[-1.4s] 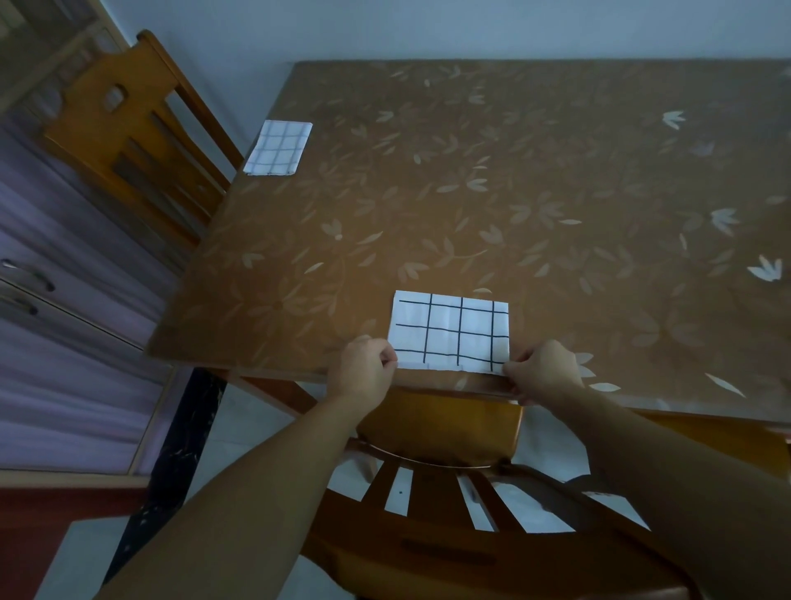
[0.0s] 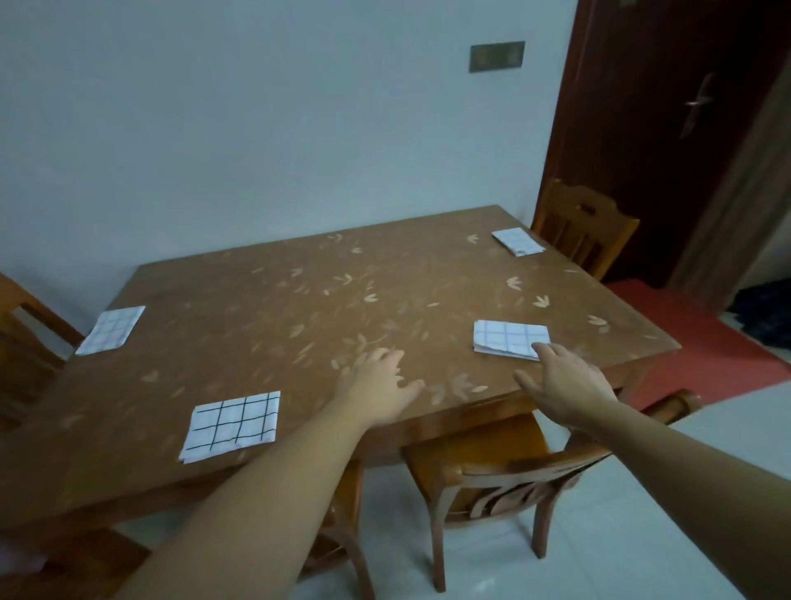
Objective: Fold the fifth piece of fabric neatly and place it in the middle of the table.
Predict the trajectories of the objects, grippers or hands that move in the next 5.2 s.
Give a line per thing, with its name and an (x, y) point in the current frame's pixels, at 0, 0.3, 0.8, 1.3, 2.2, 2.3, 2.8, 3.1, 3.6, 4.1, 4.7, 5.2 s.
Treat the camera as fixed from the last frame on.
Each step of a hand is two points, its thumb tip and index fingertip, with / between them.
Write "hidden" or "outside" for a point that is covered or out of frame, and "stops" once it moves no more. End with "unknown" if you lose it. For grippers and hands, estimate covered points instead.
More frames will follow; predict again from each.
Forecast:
folded white cloth with pale blue grid: (510, 339) (510, 339) (523, 329) (515, 337) (489, 362) stops
left hand: (426, 375)/(402, 346) (489, 348)/(466, 324) (492, 329)/(472, 333) (484, 337)/(481, 354) (468, 381)/(464, 387) (469, 380)/(466, 385) (471, 380)/(466, 385) (470, 379)/(465, 387) (478, 328)/(453, 313) (596, 284)/(554, 276) (692, 252)/(648, 244) (654, 215)/(622, 215)
right hand: (513, 364)/(533, 337) (569, 338)/(584, 323) (562, 327)/(573, 341) (551, 346)/(551, 348) (523, 353)/(525, 357) (525, 355)/(528, 357) (524, 355)/(529, 357) (523, 355)/(528, 358) (531, 301)/(531, 291) (656, 268)/(652, 255) (755, 235)/(741, 228) (692, 192)/(679, 190)

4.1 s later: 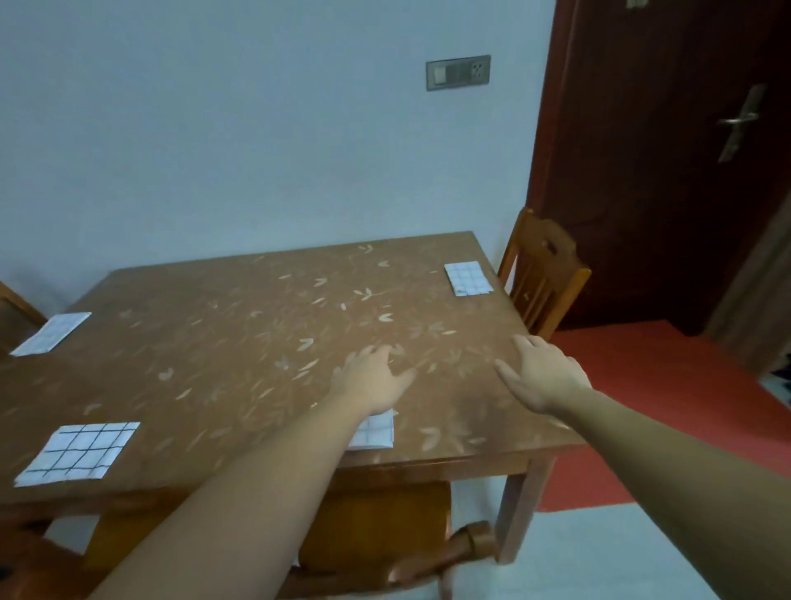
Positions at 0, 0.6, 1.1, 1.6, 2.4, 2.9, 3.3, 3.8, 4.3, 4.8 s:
left hand: (418, 366)/(393, 346) (569, 336)/(529, 316) (573, 273)/(542, 268) (569, 241)/(535, 242) (510, 235)/(487, 244) (482, 261)/(465, 272) (473, 279)/(453, 283) (477, 286)/(463, 294) (486, 288)/(493, 291) (492, 283)/(486, 294)
right hand: (497, 355)/(514, 334) (654, 323)/(653, 308) (626, 248)/(620, 242) (602, 211)/(591, 212) (515, 202)/(499, 204) (475, 230)/(463, 233) (467, 257)/(450, 261) (467, 264)/(455, 266) (474, 264)/(474, 263) (481, 264)/(463, 261)

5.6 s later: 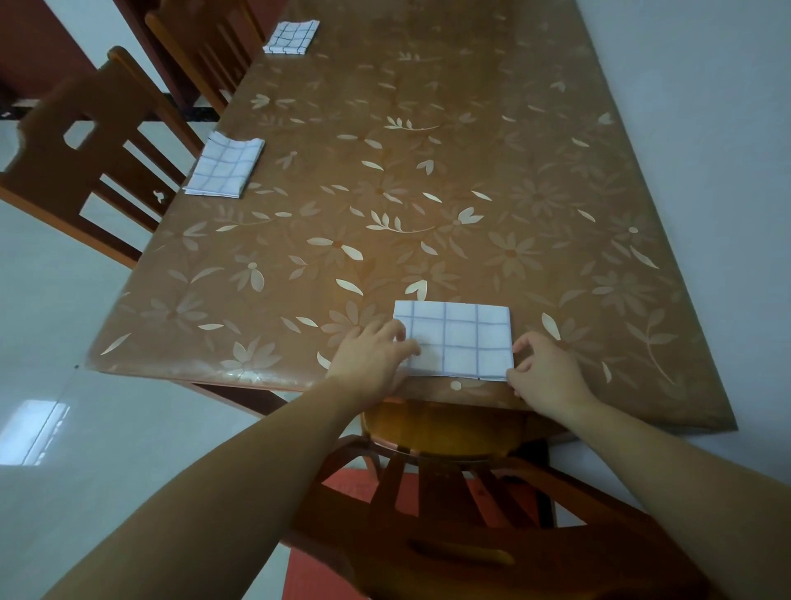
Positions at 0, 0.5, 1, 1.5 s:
left hand: (416, 360)/(422, 337) (403, 364)/(398, 364) (403, 367)/(397, 365) (408, 370)/(404, 369)
right hand: (507, 369)/(512, 353) (537, 399)/(527, 386) (508, 379)/(504, 384) (530, 417)/(527, 401)

